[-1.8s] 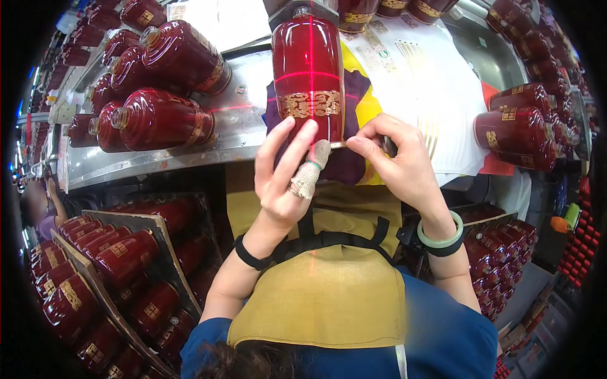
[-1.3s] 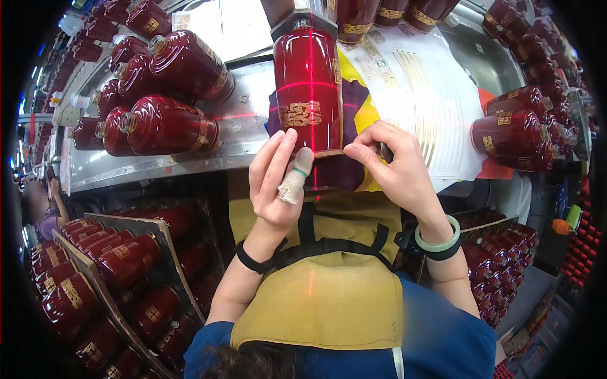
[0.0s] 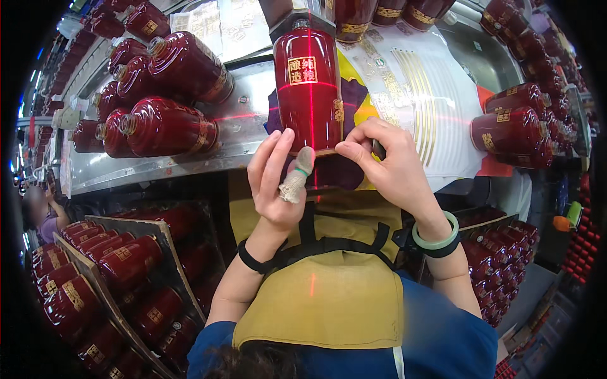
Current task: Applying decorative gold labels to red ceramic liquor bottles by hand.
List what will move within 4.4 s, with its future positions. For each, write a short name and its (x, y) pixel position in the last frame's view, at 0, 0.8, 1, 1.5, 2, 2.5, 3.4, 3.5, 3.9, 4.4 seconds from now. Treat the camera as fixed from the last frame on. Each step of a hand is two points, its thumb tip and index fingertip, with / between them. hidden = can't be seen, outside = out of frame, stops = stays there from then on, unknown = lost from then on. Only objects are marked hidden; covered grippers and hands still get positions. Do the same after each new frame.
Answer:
thin gold decal strip: (325, 152) (323, 152) (323, 152) (321, 153) (323, 151) (317, 155) (317, 151) (317, 152) (311, 151) (316, 152)
small dark squeegee: (377, 149) (372, 151) (392, 143) (368, 150) (364, 146) (342, 163) (345, 161) (358, 160) (356, 164) (360, 159)
left hand: (304, 151)/(289, 133) (314, 153)/(306, 134) (299, 149)/(292, 134) (305, 154)/(292, 138) (305, 160)/(291, 131) (304, 150)/(304, 113) (302, 145)/(305, 122) (299, 147)/(295, 123) (284, 156)/(274, 129) (277, 99)/(260, 83)
right hand: (341, 148)/(352, 148) (334, 150)/(348, 148) (357, 136)/(370, 140) (331, 146)/(339, 144) (373, 128)/(371, 119) (344, 145)/(350, 139) (350, 141)/(355, 136) (361, 137)/(364, 134) (357, 140)/(361, 137) (362, 136)/(367, 135)

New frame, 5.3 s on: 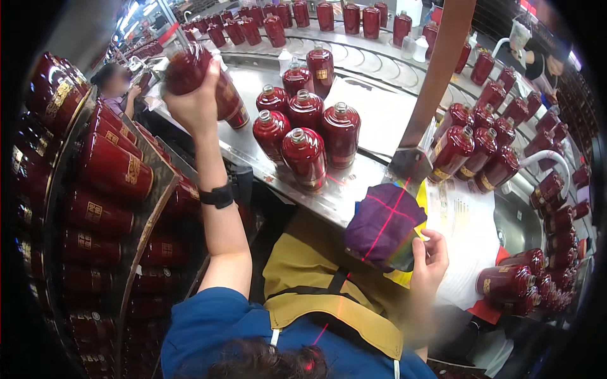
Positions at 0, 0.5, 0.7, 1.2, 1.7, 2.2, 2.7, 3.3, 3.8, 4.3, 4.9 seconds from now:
red ceramic bottle: (207, 83) (235, 113) (244, 113) stops
red ceramic bottle: (297, 81) (297, 81) (297, 81) (304, 86) (296, 68) (384, 87) (358, 44) (275, 73) stops
red ceramic bottle: (321, 70) (321, 70) (321, 70) (321, 70) (321, 70) (321, 70) (321, 70) (321, 70) (321, 70) (326, 69) (350, 33)
small dark squeegee: (404, 254) (402, 258) (400, 252) (408, 247) (411, 239) (433, 218) (434, 248) hidden hidden hidden (440, 244)
left hand: (215, 61)/(183, 65) (250, 108)/(224, 106) (243, 87)/(208, 88) (301, 73)/(299, 62) (283, 44)/(282, 41) outside outside (262, 59)/(260, 56) (314, 50)/(315, 44) (322, 51)/(324, 48) outside
right hand: (415, 241)/(420, 233) (414, 245)/(419, 239) (410, 240)/(412, 235) (413, 238)/(411, 234) (419, 232)/(416, 228) (412, 203)/(409, 196) (445, 208)/(428, 200) (430, 251)/(421, 248) (426, 243)/(417, 242) (433, 251)/(426, 248) (426, 230)/(420, 225)

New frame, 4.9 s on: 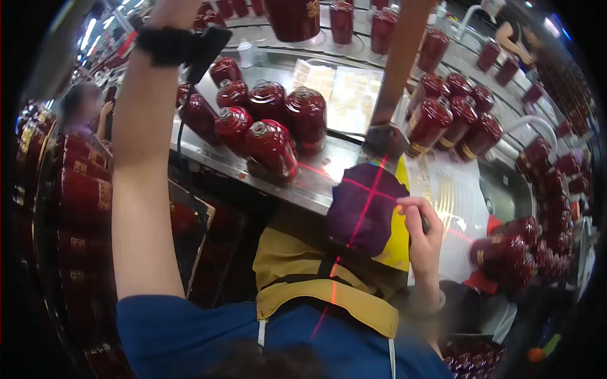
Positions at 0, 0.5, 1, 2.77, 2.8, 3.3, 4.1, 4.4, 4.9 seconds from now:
red ceramic bottle: (292, 13) (377, 225) (382, 186) (374, 180) stops
thin gold decal strip: hidden hidden hidden (390, 223) (386, 223) (363, 220) stops
small dark squeegee: (423, 223) (409, 243) hidden (420, 246) (415, 246) (388, 238) stops
left hand: outside (405, 159)/(410, 150) (362, 228)/(366, 150) (359, 219)/(355, 176) (359, 219)/(355, 176) (356, 214)/(352, 178) (353, 214)/(349, 180) stops
right hand: (406, 209)/(399, 205) (388, 235)/(376, 201) (390, 167)/(376, 175) (402, 232)/(402, 228) (392, 235)/(393, 231) (369, 223)/(373, 227) (373, 224)/(377, 228) stops

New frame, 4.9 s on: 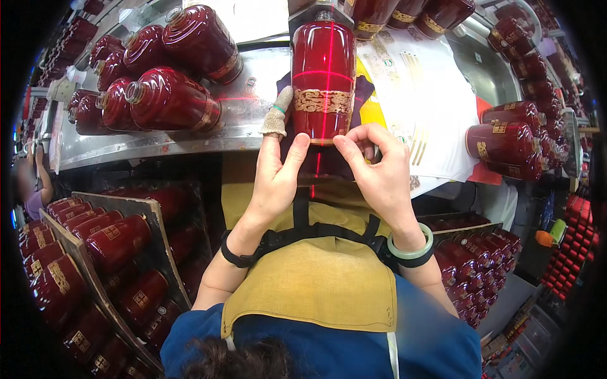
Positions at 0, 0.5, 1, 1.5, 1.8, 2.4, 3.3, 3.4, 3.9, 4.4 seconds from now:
thin gold decal strip: (322, 141) (327, 142) (324, 142) (329, 143) (332, 142) (328, 142) (327, 140) (327, 141) (341, 140) (333, 142)
small dark squeegee: (373, 152) (372, 153) (370, 153) (383, 155) (384, 151) stops
left hand: (304, 135)/(289, 94) (313, 154)/(303, 130) (307, 143)/(308, 130) (301, 136)/(301, 125) (306, 137)/(304, 125) (301, 138)/(295, 125) (303, 137)/(296, 122) (300, 138)/(296, 120) (326, 139)/(322, 122) (311, 138)/(301, 120)
right hand: (337, 141)/(348, 143) (338, 139)/(349, 143) (335, 140)/(346, 144) (351, 144)/(357, 146) stops

